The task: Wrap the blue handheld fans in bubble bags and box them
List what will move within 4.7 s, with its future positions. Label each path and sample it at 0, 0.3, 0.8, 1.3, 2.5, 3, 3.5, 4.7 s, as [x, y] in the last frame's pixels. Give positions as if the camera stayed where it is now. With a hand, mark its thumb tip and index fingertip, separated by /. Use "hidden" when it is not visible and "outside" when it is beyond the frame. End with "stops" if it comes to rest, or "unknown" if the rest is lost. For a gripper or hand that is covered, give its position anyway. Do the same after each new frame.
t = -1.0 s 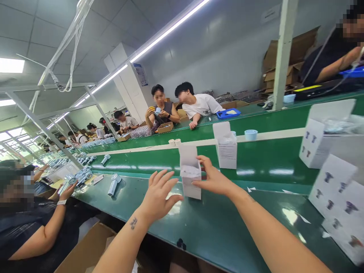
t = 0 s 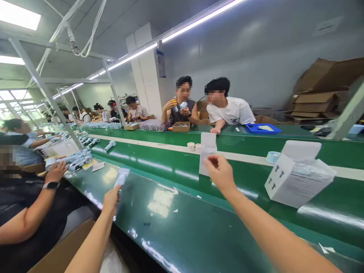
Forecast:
white product box: outside outside outside outside outside outside outside [262, 246]
blue handheld fan: [120, 180] [129, 236] outside outside outside hidden hidden outside
left hand: [121, 183]/[121, 191] [144, 252]/[147, 261] outside outside outside outside unknown
right hand: [201, 159]/[203, 157] [135, 218]/[139, 223] outside outside outside outside unknown

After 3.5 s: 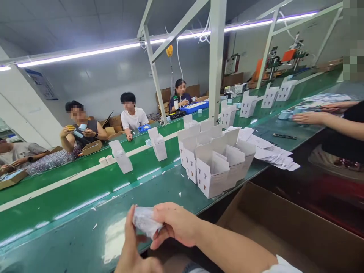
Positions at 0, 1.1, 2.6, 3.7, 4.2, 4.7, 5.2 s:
white product box: [192, 158] [141, 196] [139, 203] [97, 171] [99, 173] stops
blue handheld fan: [147, 222] [90, 244] [135, 193] hidden hidden hidden hidden
blue handheld fan: hidden outside outside outside [5, 264] [42, 271] outside
clear bubble bag: [147, 222] [98, 238] [134, 193] hidden hidden hidden hidden
right hand: [150, 219]/[154, 225] [140, 200]/[139, 199] [133, 205]/[134, 185] unknown

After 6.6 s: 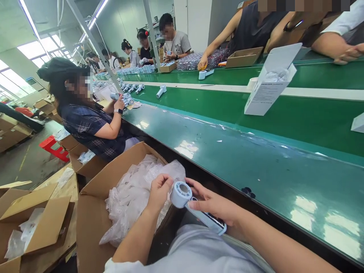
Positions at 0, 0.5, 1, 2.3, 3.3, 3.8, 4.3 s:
blue handheld fan: [196, 207] [210, 212] [215, 223] [237, 232] [262, 250] [323, 242] [342, 168]
clear bubble bag: [171, 176] [179, 178] [178, 181] [199, 184] [272, 255] [336, 251] [315, 160]
left hand: [174, 179]/[173, 184] [173, 181]/[175, 183] [190, 192]/[198, 195] [220, 203]/[228, 203] [244, 239]/[252, 236] outside/[315, 217] [354, 111]/[311, 123]
right hand: [188, 204]/[183, 181] [208, 207]/[194, 188] [218, 219]/[198, 201] [237, 211]/[229, 201] outside unknown

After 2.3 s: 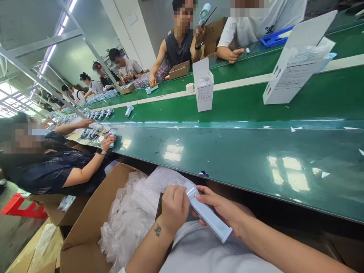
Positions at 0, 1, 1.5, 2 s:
white product box: hidden outside outside [312, 116]
blue handheld fan: [205, 212] [223, 219] [246, 196] [221, 143]
clear bubble bag: [166, 184] [223, 219] [243, 195] [208, 141]
left hand: [182, 194]/[186, 192] [205, 216]/[210, 210] [241, 182]/[227, 177] [192, 115]/[187, 123]
right hand: [194, 195]/[193, 189] [242, 219]/[258, 233] outside [356, 126]/[362, 129]

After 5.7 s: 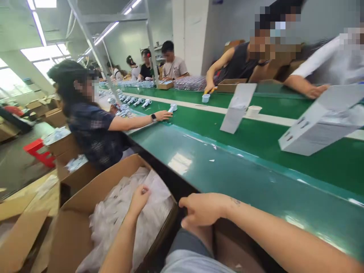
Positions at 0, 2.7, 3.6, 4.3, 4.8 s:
clear bubble bag: [156, 190] [137, 203] [137, 203] [142, 200] [148, 191]
clear bubble bag: hidden hidden hidden [126, 216] [149, 240]
left hand: [150, 192]/[147, 192] [119, 229]/[115, 228] [122, 213]/[120, 209] [123, 210]/[117, 194] [151, 213]/[156, 204]
right hand: [183, 223]/[179, 209] [151, 230]/[146, 226] [140, 217]/[141, 206] [149, 194]/[148, 189] [149, 173]/[148, 171]

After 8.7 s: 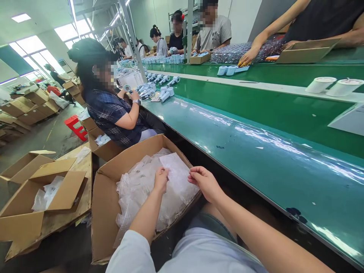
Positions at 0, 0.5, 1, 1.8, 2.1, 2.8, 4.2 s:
clear bubble bag: hidden hidden [160, 201] [201, 188] [229, 198] [343, 263] outside
left hand: [171, 167]/[169, 171] [171, 199]/[167, 195] [159, 194]/[161, 193] [207, 197]/[203, 184] [196, 185]/[211, 181] [273, 195]/[261, 176] outside/[359, 217]
right hand: [188, 173]/[191, 172] [190, 177]/[192, 175] [184, 173]/[184, 178] [209, 170]/[209, 162] [249, 166]/[226, 167] [291, 193]/[265, 179] outside

